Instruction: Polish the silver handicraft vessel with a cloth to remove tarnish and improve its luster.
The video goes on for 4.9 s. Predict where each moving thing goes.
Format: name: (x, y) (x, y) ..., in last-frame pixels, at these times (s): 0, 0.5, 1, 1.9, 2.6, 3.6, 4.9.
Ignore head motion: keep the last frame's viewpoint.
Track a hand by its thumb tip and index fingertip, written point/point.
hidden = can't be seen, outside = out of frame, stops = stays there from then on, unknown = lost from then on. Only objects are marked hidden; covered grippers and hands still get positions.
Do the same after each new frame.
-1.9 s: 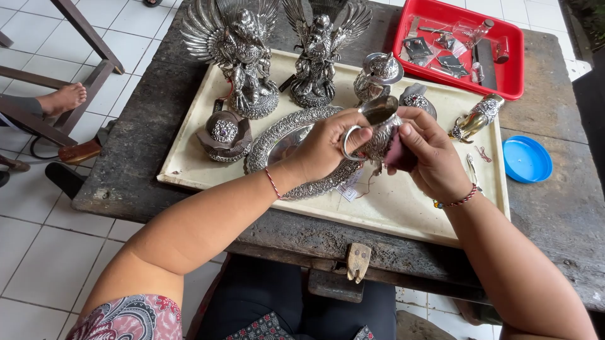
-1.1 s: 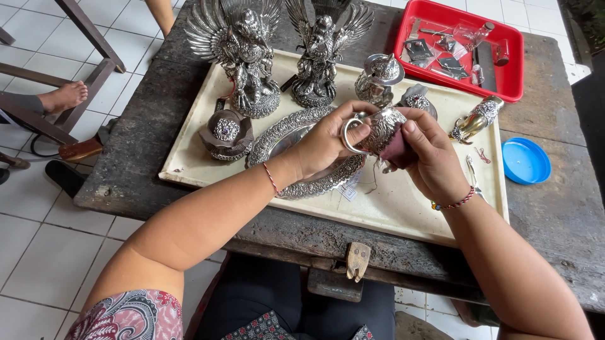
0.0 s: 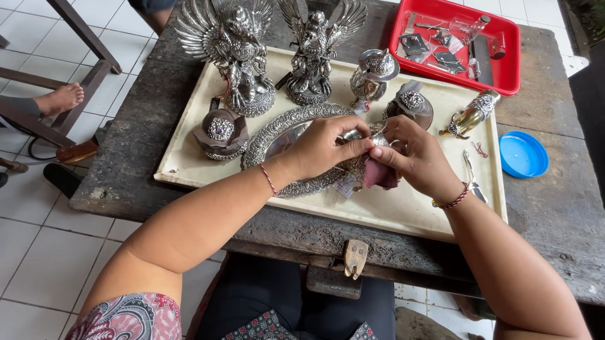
small embossed silver jug: (369, 151) (371, 148) (373, 145) (377, 138) (378, 131) (381, 128) (383, 127)
maroon polishing cloth: (380, 173) (388, 169) (392, 165) (383, 158) (376, 154) (385, 149) (379, 149)
left hand: (373, 140)/(372, 138) (374, 133)/(373, 139) (375, 133)/(387, 117) (374, 136)/(377, 126) (379, 131)/(372, 131) (381, 132)/(371, 138) (372, 117)/(369, 126)
right hand: (377, 148)/(383, 131) (387, 139)/(377, 128) (395, 132)/(375, 130) (393, 132)/(379, 132) (385, 144)/(379, 110) (397, 139)/(385, 110) (398, 137)/(392, 108)

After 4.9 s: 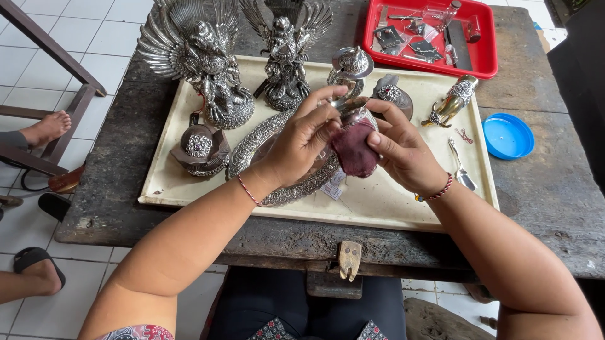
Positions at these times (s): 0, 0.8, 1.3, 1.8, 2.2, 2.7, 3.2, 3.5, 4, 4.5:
left hand: (339, 121)/(340, 128) (347, 137)/(365, 128) (347, 137)/(360, 133) (343, 130)/(355, 133) (340, 130)/(346, 128) (356, 150)/(354, 136) (355, 148)/(353, 137) (346, 134)/(350, 126) (347, 137)/(350, 131) (348, 141)/(348, 132)
right hand: (373, 135)/(366, 107) (368, 131)/(368, 120) (377, 126)/(370, 118) (373, 125)/(364, 109) (370, 125)/(360, 103) (368, 127)/(364, 114) (365, 132)/(360, 116) (363, 129)/(360, 96) (370, 130)/(361, 108) (367, 134)/(359, 111)

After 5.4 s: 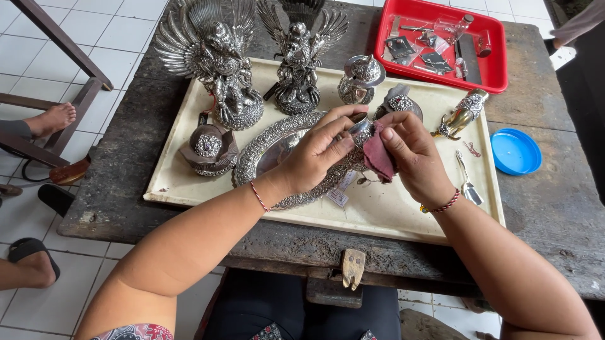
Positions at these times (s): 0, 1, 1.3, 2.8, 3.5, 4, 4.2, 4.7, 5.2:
small embossed silver jug: (359, 144) (365, 147) (356, 143) (352, 147) (347, 147) (349, 152) (348, 156) (351, 141) (352, 136)
maroon polishing cloth: (379, 153) (385, 131) (378, 141) (366, 160) (373, 158) (375, 165) (367, 161) (376, 145) (381, 147)
left hand: (354, 137)/(359, 140) (358, 144)/(367, 146) (350, 134)/(355, 137) (354, 138)/(347, 152) (335, 120)/(335, 136) (341, 126)/(338, 144) (349, 128)/(350, 140) (352, 136)/(356, 113) (360, 157)/(355, 115)
right hand: (388, 130)/(380, 123) (384, 130)/(377, 123) (367, 156)/(371, 121) (357, 166)/(364, 132) (362, 165)/(364, 130) (368, 164)/(371, 133) (362, 172)/(366, 125) (377, 135)/(369, 146) (374, 141)/(381, 143)

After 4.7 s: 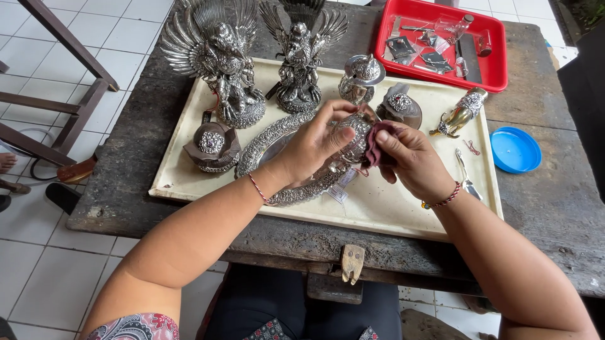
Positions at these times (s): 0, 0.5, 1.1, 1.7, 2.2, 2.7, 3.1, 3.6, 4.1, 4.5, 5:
small embossed silver jug: (353, 139) (354, 134) (351, 138) (359, 128) (358, 127) (363, 132) (358, 139) (358, 139) (357, 138) (362, 133) (363, 135)
maroon polishing cloth: (378, 144) (383, 145) (381, 147) (384, 148) (386, 141) (391, 143) (386, 152) (384, 154) (384, 152) (385, 148) (385, 154)
left hand: (354, 133)/(358, 111) (362, 154)/(357, 113) (366, 156)/(356, 116) (336, 129)/(345, 115) (340, 135)/(350, 116) (352, 142)/(362, 121) (366, 162)/(361, 116) (366, 163)/(362, 120) (365, 159)/(359, 114) (360, 154)/(360, 118) (365, 157)/(364, 121)
right hand: (379, 134)/(371, 144) (376, 139)/(383, 141) (373, 141)/(376, 137) (378, 135)/(381, 132) (380, 127)/(383, 121) (387, 125)/(394, 135) (381, 136)/(384, 140) (383, 137)/(388, 136) (381, 133)/(387, 126) (381, 129)/(387, 129) (382, 130)/(390, 138)

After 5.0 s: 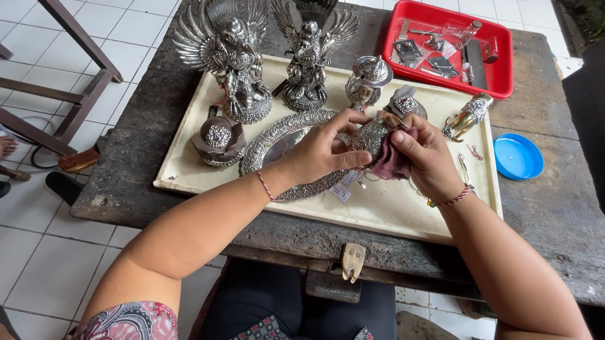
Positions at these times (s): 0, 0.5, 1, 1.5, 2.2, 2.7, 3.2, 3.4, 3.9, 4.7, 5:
small embossed silver jug: (372, 137) (372, 137) (374, 133) (374, 131) (370, 130) (371, 129) (371, 129) (371, 130) (369, 125) (366, 133) (369, 128)
maroon polishing cloth: (392, 157) (393, 157) (396, 152) (393, 151) (384, 156) (382, 162) (380, 162) (379, 162) (377, 162) (388, 159) (385, 157)
left hand: (374, 159)/(373, 123) (372, 162)/(373, 127) (365, 140)/(373, 126) (358, 136)/(366, 120) (363, 134)/(363, 108) (371, 143)/(369, 115) (368, 140)/(365, 113) (367, 134)/(368, 119) (356, 121)/(365, 109) (374, 162)/(379, 112) (373, 148)/(373, 96)
right hand: (391, 133)/(398, 141) (397, 132)/(402, 140) (402, 126)/(398, 131) (402, 124)/(400, 132) (379, 143)/(386, 129) (369, 155)/(383, 136) (361, 162)/(375, 133) (365, 153)/(380, 131) (375, 150)/(384, 133) (367, 149)/(377, 148) (382, 136)/(387, 141)

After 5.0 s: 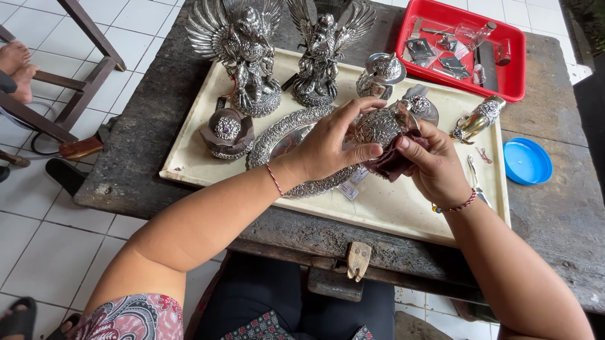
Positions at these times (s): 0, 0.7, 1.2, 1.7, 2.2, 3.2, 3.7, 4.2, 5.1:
small embossed silver jug: (379, 129) (385, 131) (382, 130) (385, 126) (379, 142) (386, 136) (385, 140) (382, 142) (384, 131)
maroon polishing cloth: (394, 160) (404, 155) (403, 153) (403, 152) (383, 166) (403, 164) (397, 168) (398, 165) (398, 163)
left hand: (383, 151)/(385, 97) (388, 160)/(393, 100) (389, 158)/(390, 102) (385, 154)/(385, 106) (374, 166)/(394, 119) (391, 159)/(389, 108) (384, 170)/(393, 128) (381, 170)/(383, 126) (383, 155)/(369, 95)
right hand: (392, 139)/(397, 144) (410, 131)/(411, 141) (405, 132)/(407, 137) (406, 131)/(406, 131) (383, 142)/(386, 137) (401, 145)/(403, 143) (397, 149)/(401, 146) (399, 149)/(403, 143) (396, 146)/(413, 103)

